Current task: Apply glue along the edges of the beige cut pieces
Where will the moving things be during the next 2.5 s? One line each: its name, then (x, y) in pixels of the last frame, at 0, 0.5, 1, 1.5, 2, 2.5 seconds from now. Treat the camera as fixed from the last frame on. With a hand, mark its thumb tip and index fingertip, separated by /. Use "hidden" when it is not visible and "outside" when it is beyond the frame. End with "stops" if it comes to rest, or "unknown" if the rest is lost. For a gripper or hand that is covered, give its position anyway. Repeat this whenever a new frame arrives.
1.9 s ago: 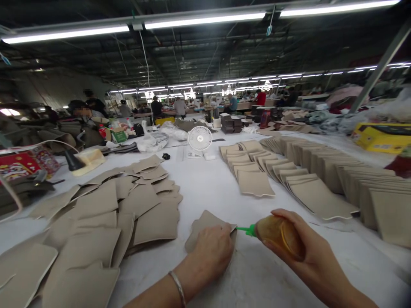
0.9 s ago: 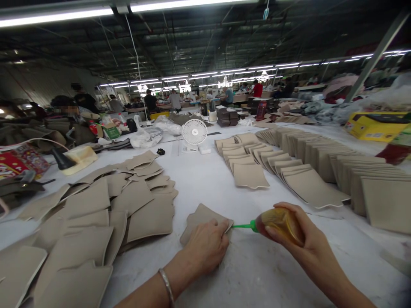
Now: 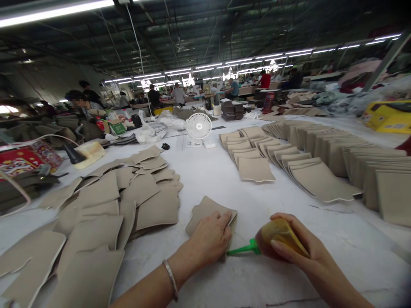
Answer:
glue bottle with green nozzle: (277, 240) (281, 244) (281, 240) (287, 229) (283, 237) (286, 229)
right hand: (275, 231)/(276, 216) (277, 242)/(277, 223) (279, 242)/(280, 223) (282, 228)/(288, 212) (280, 236)/(282, 217) (280, 228)/(284, 210)

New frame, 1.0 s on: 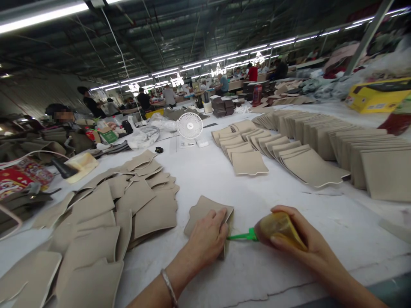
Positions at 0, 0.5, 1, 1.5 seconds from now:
glue bottle with green nozzle: (276, 231) (281, 220) (277, 228) (280, 220)
right hand: (274, 234)/(275, 215) (276, 220)/(281, 203) (274, 227)/(275, 209) (274, 220)/(276, 201)

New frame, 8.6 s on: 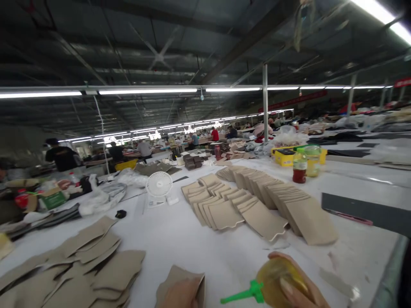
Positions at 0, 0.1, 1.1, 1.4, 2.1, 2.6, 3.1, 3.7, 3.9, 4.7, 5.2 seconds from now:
glue bottle with green nozzle: (275, 279) (273, 277) (233, 269) (234, 269) (238, 266) (239, 271) (240, 289) (243, 295) (241, 302) (243, 273) (244, 298)
beige cut piece: (180, 289) (181, 292) (177, 299) stops
left hand: (191, 295)/(203, 285) (192, 293)/(206, 285) (194, 300)/(204, 295) (196, 300)/(204, 296) (196, 301)/(204, 296) (196, 299)/(206, 286) (197, 299)/(205, 280) (196, 300)/(204, 280) (196, 300)/(204, 280) (196, 301)/(205, 282) (195, 299)/(204, 276)

